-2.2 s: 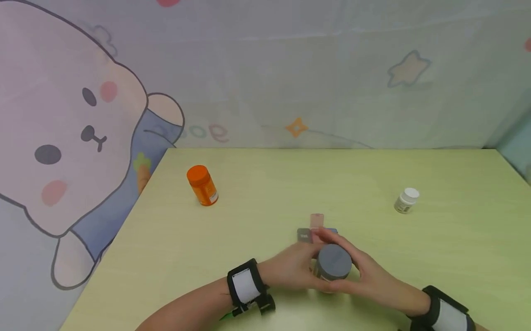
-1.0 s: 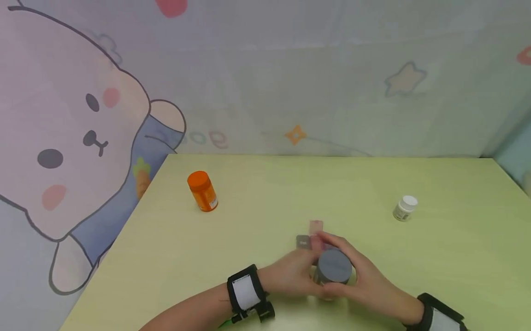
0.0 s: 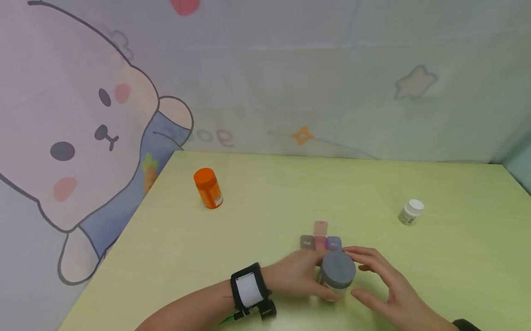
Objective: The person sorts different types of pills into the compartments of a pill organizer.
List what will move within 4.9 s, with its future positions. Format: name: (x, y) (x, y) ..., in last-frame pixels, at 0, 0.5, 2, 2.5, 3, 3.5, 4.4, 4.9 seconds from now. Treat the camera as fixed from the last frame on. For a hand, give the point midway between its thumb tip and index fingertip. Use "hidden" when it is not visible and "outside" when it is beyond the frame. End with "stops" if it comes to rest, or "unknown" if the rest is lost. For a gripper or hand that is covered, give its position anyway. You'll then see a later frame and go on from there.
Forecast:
clear pill bottle with white and yellow label: (334, 284) (333, 284) (333, 278) (333, 279) (333, 279) (346, 268) (345, 241) (339, 237)
gray bottle cap with orange interior: (338, 269) (339, 270) (384, 246) stops
left hand: (343, 272) (343, 271) (341, 275) (322, 259) (313, 235) (314, 239) stops
right hand: (348, 263) (328, 258) (375, 243) (359, 245) (333, 263) (336, 249) (338, 236) (335, 237)

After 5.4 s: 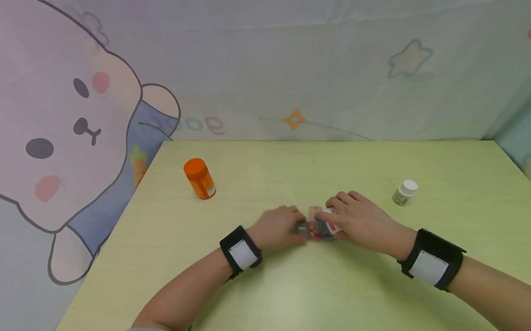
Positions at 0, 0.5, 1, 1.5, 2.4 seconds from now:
clear pill bottle with white and yellow label: (334, 222) (346, 219) (334, 258) (326, 263) (326, 262)
left hand: (310, 226) (309, 225) (309, 226) (310, 223) (336, 259)
right hand: (329, 222) (339, 217) (329, 246) (327, 252) (368, 228)

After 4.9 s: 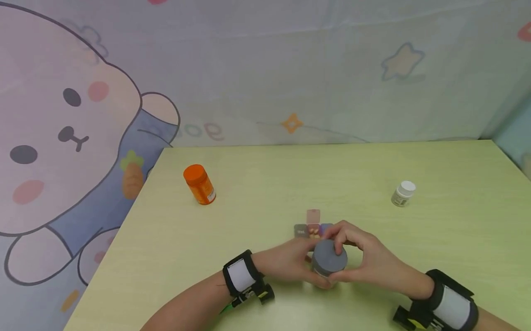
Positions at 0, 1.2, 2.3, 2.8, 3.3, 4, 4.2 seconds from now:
clear pill bottle with white and yellow label: (326, 269) (326, 268) (326, 270) (327, 271) (327, 271) (340, 265) (366, 249)
gray bottle cap with orange interior: (329, 257) (329, 255) (330, 257) (330, 257) (330, 257) (344, 251) (373, 235)
left hand: (336, 262) (336, 262) (336, 262) (336, 260) (337, 262) (334, 251) (319, 240)
right hand: (335, 256) (319, 242) (319, 245) (330, 250) (330, 244) (342, 243) (367, 228)

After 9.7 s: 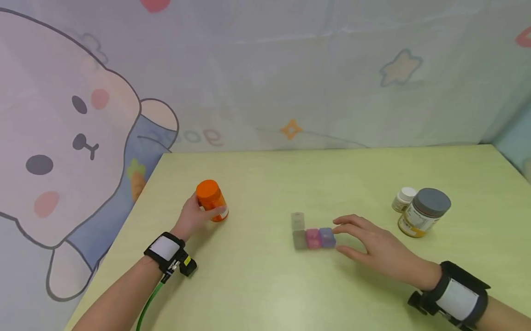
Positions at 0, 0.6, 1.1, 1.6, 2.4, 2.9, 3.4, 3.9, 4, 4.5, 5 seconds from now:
orange pill bottle: hidden (283, 259) (320, 274) (322, 277) (322, 278) (320, 276) (322, 277) (320, 276) (320, 277) (323, 271) (322, 271)
orange bottle cap: hidden (280, 245) (323, 261) (324, 263) (324, 265) (324, 264) (323, 263) (323, 263) (324, 263) (345, 236) (375, 253)

